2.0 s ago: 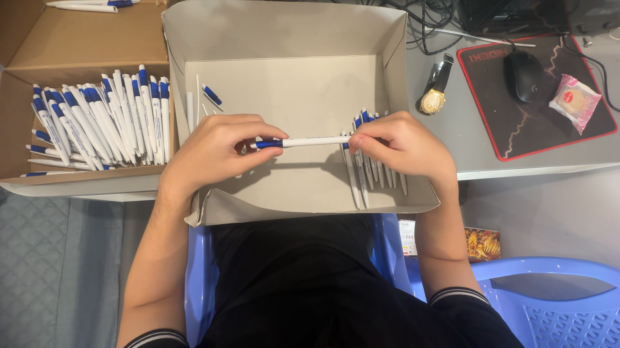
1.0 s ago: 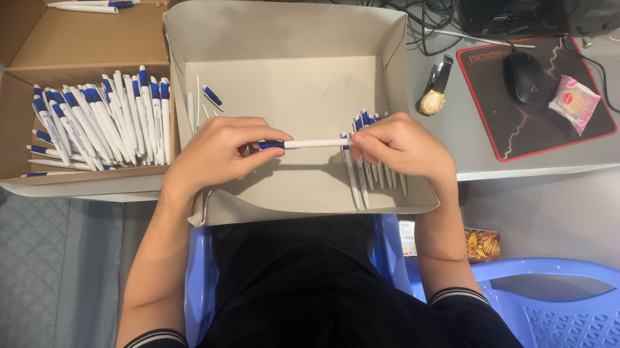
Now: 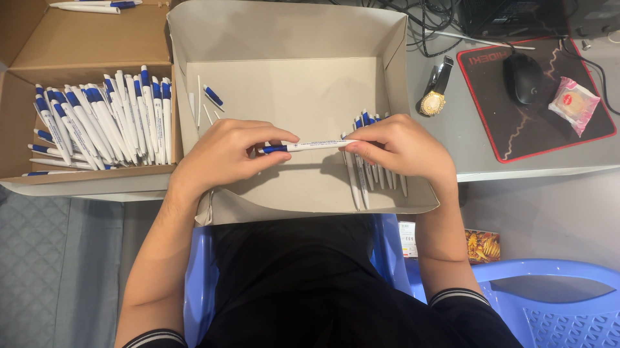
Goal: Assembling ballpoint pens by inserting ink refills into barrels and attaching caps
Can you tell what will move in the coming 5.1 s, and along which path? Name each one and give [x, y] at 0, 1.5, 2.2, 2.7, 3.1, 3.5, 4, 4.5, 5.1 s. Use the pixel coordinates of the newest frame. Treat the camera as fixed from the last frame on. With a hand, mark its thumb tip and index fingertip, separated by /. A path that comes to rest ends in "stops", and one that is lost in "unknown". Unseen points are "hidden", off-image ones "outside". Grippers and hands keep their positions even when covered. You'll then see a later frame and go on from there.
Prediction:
right hand: [348, 144]/[347, 156] [348, 147]/[343, 152] [347, 143]/[356, 163] [349, 142]/[358, 166] [350, 143]/[362, 169] [348, 150]/[353, 155] [345, 147]/[369, 166] [347, 143]/[365, 169] [348, 141]/[363, 166]

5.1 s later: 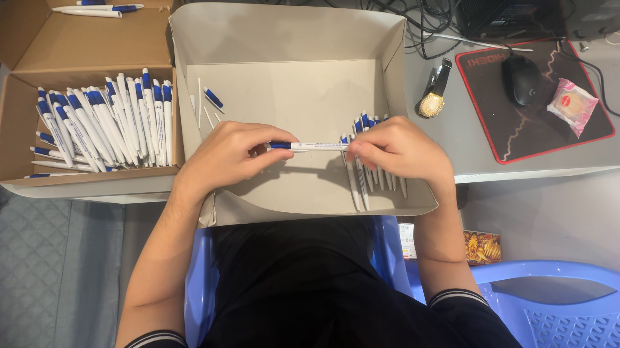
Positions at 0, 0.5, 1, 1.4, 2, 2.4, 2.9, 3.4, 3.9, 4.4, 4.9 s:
right hand: [348, 142]/[362, 166] [350, 145]/[348, 153] [348, 144]/[352, 160] [348, 143]/[353, 164] [349, 143]/[346, 157] [348, 145]/[337, 143] [348, 146]/[339, 148] [347, 144]/[354, 161] [349, 141]/[346, 156] [348, 146]/[334, 139] [348, 149]/[336, 146]

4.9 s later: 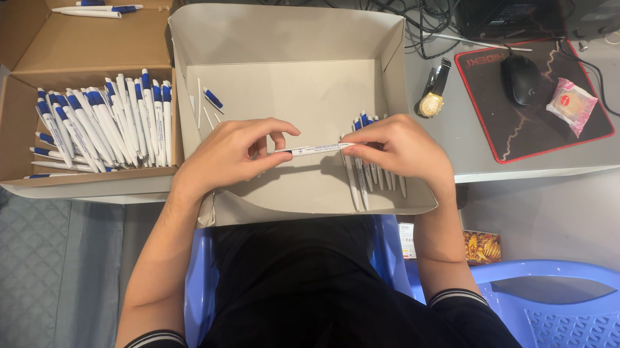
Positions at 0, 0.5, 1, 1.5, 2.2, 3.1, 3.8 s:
white ballpoint pen with blue cap: [317, 149] [317, 150] [317, 145] [320, 147] [317, 148] [350, 151] [353, 158]
left hand: [287, 156]/[296, 136] [287, 159]/[295, 137] [288, 159]/[296, 137] [288, 152]/[299, 139] [287, 157]/[294, 137] [356, 125]/[345, 131] [332, 127]/[332, 121]
right hand: [348, 148]/[336, 145] [347, 146]/[350, 161] [350, 140]/[345, 152] [348, 143]/[340, 139] [349, 144]/[342, 152] [380, 109]/[378, 137] [358, 151]/[369, 165]

